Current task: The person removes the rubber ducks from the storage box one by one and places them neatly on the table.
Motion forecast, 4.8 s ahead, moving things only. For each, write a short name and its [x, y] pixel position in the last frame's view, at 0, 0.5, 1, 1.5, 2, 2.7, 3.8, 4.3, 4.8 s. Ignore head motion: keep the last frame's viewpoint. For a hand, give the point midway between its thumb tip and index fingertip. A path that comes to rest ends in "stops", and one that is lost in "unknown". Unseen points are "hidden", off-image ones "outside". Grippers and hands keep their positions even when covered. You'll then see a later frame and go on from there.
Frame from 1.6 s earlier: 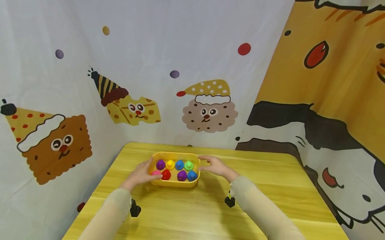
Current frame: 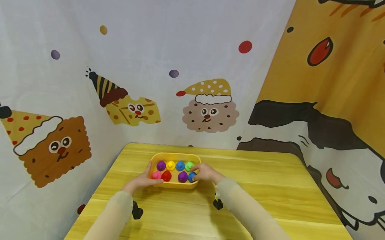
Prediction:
blue rubber duck: [192, 177] [192, 177] [192, 177] [191, 176] [192, 172] [196, 168] [208, 161] [213, 162] [215, 162]
right hand: [192, 177] [193, 178] [193, 178] [192, 176] [194, 173] [197, 168] [209, 162] [214, 163] [216, 163]

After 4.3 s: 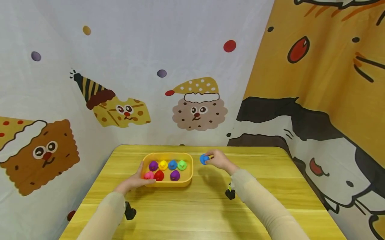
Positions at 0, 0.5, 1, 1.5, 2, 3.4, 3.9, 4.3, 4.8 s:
right hand: [205, 160] [207, 160] [206, 162] [207, 163] [207, 164] [207, 165] [207, 160] [201, 157] [190, 155]

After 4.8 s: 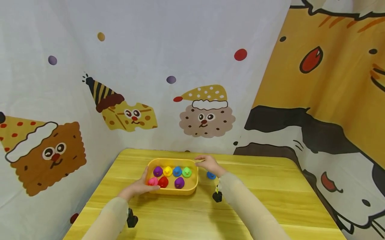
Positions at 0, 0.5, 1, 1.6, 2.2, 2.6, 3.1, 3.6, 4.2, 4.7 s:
green rubber duck: [187, 173] [187, 173] [187, 173] [186, 173] [186, 172] [186, 172] [185, 168] [189, 165] [194, 161] [200, 161]
right hand: [196, 162] [190, 164] [188, 168] [187, 172] [187, 172] [187, 172] [186, 168] [190, 165] [194, 161] [200, 161]

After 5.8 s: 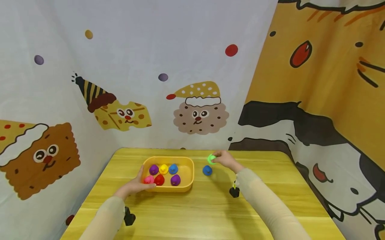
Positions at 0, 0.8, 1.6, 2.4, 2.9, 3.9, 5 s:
green rubber duck: [212, 159] [218, 162] [220, 166] [221, 169] stops
right hand: [213, 159] [219, 162] [221, 165] [223, 168] [222, 169] [222, 169] [193, 163]

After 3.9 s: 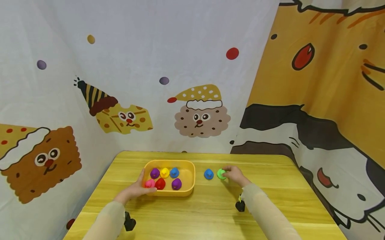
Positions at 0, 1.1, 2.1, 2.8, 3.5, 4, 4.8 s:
right hand: [224, 172] [194, 167] [176, 181] [173, 185] [174, 186] [174, 184] [176, 179]

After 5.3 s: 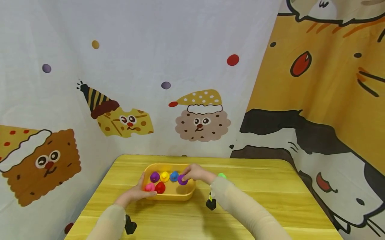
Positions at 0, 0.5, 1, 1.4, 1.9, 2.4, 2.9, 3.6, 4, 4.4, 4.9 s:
purple rubber duck: [183, 179] [190, 176] [199, 172] [207, 172] [216, 171] [225, 171] [233, 172] [236, 177] stops
right hand: [182, 179] [189, 175] [199, 172] [207, 171] [216, 170] [226, 170] [234, 173] [237, 177] stops

